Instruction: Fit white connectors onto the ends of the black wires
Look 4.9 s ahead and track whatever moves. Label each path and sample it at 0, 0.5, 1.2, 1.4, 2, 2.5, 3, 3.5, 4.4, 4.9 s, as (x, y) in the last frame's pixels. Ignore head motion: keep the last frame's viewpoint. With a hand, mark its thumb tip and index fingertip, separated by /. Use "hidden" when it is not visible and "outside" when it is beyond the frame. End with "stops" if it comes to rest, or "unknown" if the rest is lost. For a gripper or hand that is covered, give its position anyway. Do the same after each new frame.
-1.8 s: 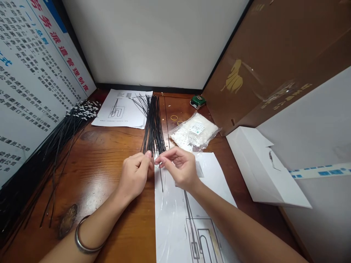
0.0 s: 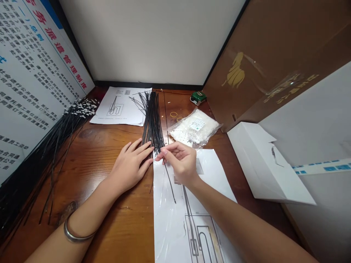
thin black wire: (167, 172) (155, 193) (152, 181) (179, 176) (148, 209) (137, 216) (141, 195) (137, 208) (131, 207) (131, 208)
small white connector: hidden hidden hidden hidden hidden hidden hidden (158, 145) (154, 151) (154, 152)
left hand: (151, 159)/(154, 149) (152, 163)/(156, 150) (154, 164)/(160, 149) (156, 164)/(158, 147) (152, 163)/(156, 148) (148, 155)/(154, 145) (150, 148)/(155, 150) (154, 154)/(155, 162) (154, 151)/(154, 160) (153, 149)/(149, 155)
right hand: (162, 150)/(162, 153) (151, 169)/(153, 172) (154, 150)/(154, 151) (167, 140)/(167, 142) (147, 207)/(149, 204) (131, 220)/(134, 220) (126, 236)/(127, 236) (161, 143)/(159, 142) (157, 154)/(149, 146) (156, 156)/(148, 147)

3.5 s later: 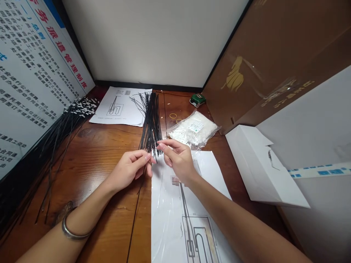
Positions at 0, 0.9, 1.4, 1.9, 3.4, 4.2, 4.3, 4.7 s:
thin black wire: (135, 208) (129, 207) (129, 209) (116, 211) (119, 210) stops
small white connector: (157, 145) (153, 152) stops
left hand: (153, 154)/(154, 162) (153, 151)/(153, 160) (152, 149)/(148, 156) (152, 149)/(150, 157) stops
right hand: (160, 144)/(159, 143) (156, 154)/(149, 146) (155, 157)/(148, 148) (154, 156)/(148, 148) (154, 150)/(155, 154) (154, 149)/(156, 152) (153, 149)/(155, 152) (151, 152)/(153, 153)

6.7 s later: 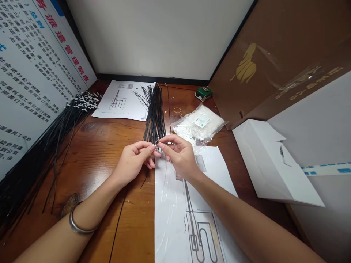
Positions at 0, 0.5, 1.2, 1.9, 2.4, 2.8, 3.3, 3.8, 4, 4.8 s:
thin black wire: (122, 207) (120, 207) (138, 207) (134, 206) stops

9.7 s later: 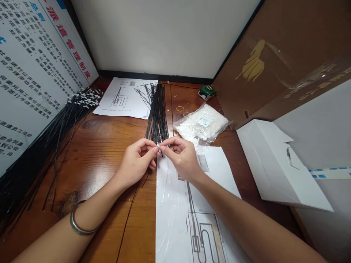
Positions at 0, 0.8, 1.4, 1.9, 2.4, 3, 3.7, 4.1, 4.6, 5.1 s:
thin black wire: (132, 205) (133, 205) (133, 205) (133, 205) (134, 205) (135, 205) (132, 206) (137, 205) (137, 205) (142, 206)
left hand: (162, 148)/(158, 150) (162, 148)/(159, 151) (161, 148)/(158, 152) (161, 148)/(157, 151) (160, 146)/(157, 149) (159, 147)/(156, 150) (161, 146)/(158, 150) (162, 153)/(162, 158) (162, 153)/(162, 158) (166, 150)/(163, 154)

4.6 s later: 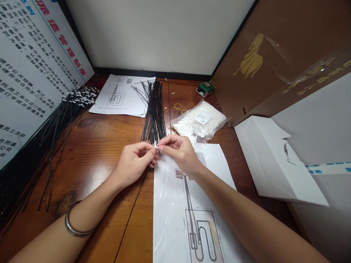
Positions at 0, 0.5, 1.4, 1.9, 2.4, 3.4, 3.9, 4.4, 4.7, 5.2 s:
thin black wire: hidden hidden (148, 162) (149, 161) (139, 176) (132, 190) (126, 177) (118, 171) (121, 179) (122, 181)
left hand: (159, 151)/(159, 157) (162, 148)/(160, 152) (61, 96)/(51, 67) (155, 149)/(152, 166) (147, 148)/(145, 157) (151, 134)/(152, 138) (150, 117)/(153, 118) (132, 111)/(134, 112) (137, 124)/(138, 125) (139, 128)/(140, 127)
right hand: (159, 147)/(160, 148) (160, 143)/(162, 144) (142, 163)/(153, 172) (148, 165)/(152, 176) (133, 190)/(137, 207) unknown

